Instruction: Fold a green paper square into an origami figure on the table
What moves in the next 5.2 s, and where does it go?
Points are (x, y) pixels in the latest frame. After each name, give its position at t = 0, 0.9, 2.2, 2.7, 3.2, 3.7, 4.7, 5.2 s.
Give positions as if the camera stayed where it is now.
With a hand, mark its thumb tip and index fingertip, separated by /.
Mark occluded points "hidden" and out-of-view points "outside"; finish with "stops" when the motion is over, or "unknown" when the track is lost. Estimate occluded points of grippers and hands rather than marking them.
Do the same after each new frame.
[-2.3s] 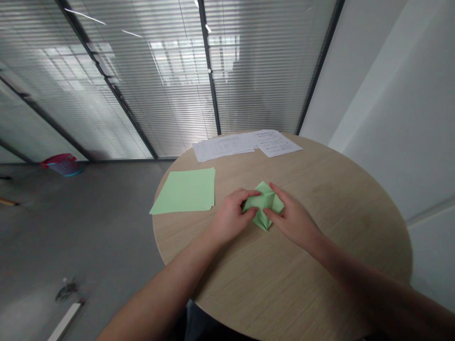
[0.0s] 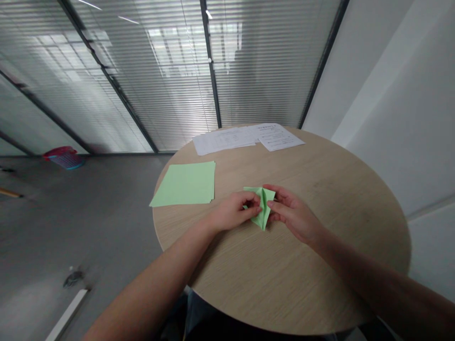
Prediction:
folded green origami paper: (262, 206) (262, 192) (266, 198) (267, 198) (260, 198) (258, 199) (260, 203) (256, 203)
left hand: (262, 210)/(258, 214) (268, 207)/(262, 207) (254, 206)/(259, 189) (251, 197)/(252, 201) (244, 195)/(247, 186) (244, 192)/(250, 186) (245, 197)/(252, 189) (245, 190)/(247, 197)
right hand: (265, 204)/(262, 189) (270, 203)/(262, 182) (274, 193)/(270, 189) (277, 189)/(270, 187) (273, 202)/(266, 188) (269, 197)/(264, 185) (276, 196)/(262, 185) (265, 205)/(258, 186)

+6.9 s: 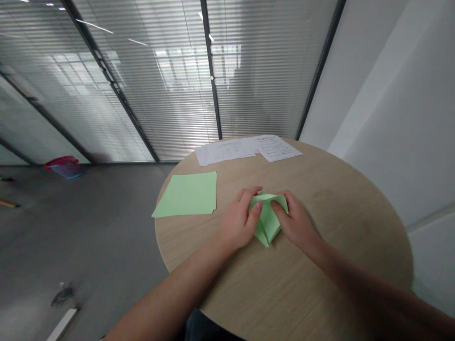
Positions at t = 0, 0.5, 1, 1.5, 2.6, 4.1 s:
folded green origami paper: (268, 218) (263, 221) (258, 218) (258, 214) (262, 210) (261, 217)
left hand: (259, 202)/(263, 190) (258, 200)/(262, 208) (250, 196)/(255, 198) (236, 185)/(254, 187) (250, 206)/(264, 198) (251, 209)/(247, 203)
right hand: (273, 202)/(274, 204) (268, 207)/(268, 208) (270, 206)/(257, 204) (267, 205)/(262, 207) (271, 205)/(261, 200) (269, 212)/(269, 220)

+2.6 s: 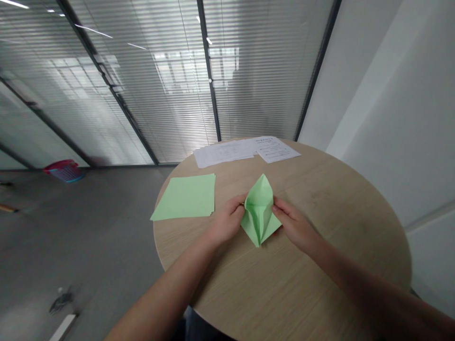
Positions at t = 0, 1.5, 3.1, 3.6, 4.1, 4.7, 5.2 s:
folded green origami paper: (260, 212) (259, 219) (269, 222) stops
left hand: (248, 208)/(262, 200) (249, 210)/(245, 205) (266, 237)/(267, 233) stops
right hand: (269, 207)/(260, 202) (267, 214)/(268, 222) (268, 203)/(260, 191) (268, 206)/(263, 204) (273, 206)/(266, 206) (277, 199)/(267, 201) (272, 202)/(270, 201)

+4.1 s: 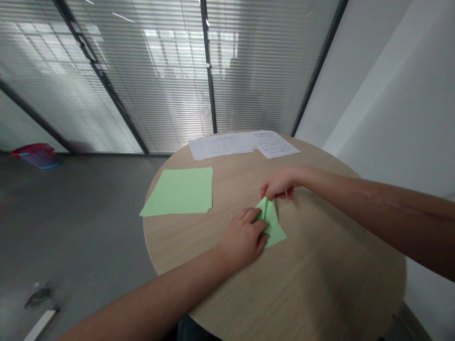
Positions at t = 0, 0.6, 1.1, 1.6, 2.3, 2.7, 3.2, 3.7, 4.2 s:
left hand: (267, 237)/(267, 231) (267, 237)/(268, 231) (267, 237)/(267, 231) (267, 237)/(268, 231) (264, 230)/(266, 230) (262, 231)/(264, 224) (264, 231)/(265, 226) (269, 240)/(266, 229) (269, 258)/(273, 233)
right hand: (273, 204)/(266, 204) (278, 197)/(266, 198) (273, 200)/(269, 198) (275, 183)/(271, 181) (275, 217)/(277, 215) (275, 217)/(274, 216) (276, 220)/(272, 219) (275, 230)/(271, 222) (273, 227)/(271, 221)

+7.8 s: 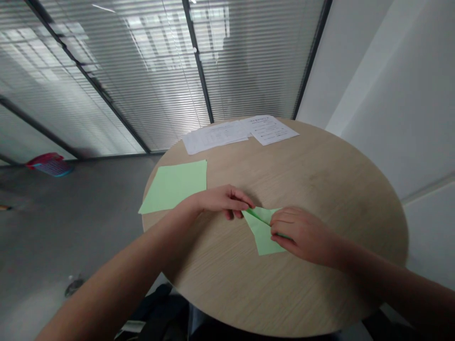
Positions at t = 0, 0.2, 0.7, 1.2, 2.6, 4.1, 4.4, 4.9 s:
folded green origami paper: (266, 230) (267, 232) (266, 233) (266, 234) (267, 232) (266, 233) (267, 233) (265, 244)
left hand: (247, 213)/(256, 214) (244, 217)/(252, 218) (243, 214)/(247, 210) (246, 213)/(247, 211) (242, 207)/(247, 204) (244, 236)/(237, 208) (262, 250)/(255, 218) (262, 239)/(257, 213)
right hand: (273, 237)/(271, 238) (271, 232)/(262, 227) (274, 231)/(266, 231) (276, 232)/(265, 231) (277, 233)/(262, 230) (280, 233)/(263, 230) (280, 232)/(264, 229) (274, 244)/(261, 236)

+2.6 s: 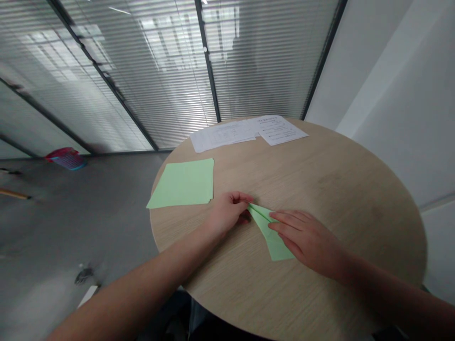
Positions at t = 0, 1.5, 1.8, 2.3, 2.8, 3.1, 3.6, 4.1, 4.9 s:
folded green origami paper: (273, 232) (272, 234) (273, 233) (270, 245) (270, 243) (272, 240) (273, 236) stops
left hand: (248, 206)/(254, 203) (250, 235)/(243, 207) (268, 250)/(261, 218) (267, 240)/(263, 213) (266, 241)/(274, 223) (270, 245)/(275, 220) stops
right hand: (283, 234)/(268, 230) (286, 235)/(269, 230) (286, 233)/(270, 229) (280, 245)/(267, 237) (280, 210)/(268, 206) (278, 209)/(270, 209) (281, 211)/(274, 212) (281, 210)/(272, 209) (281, 205)/(273, 201)

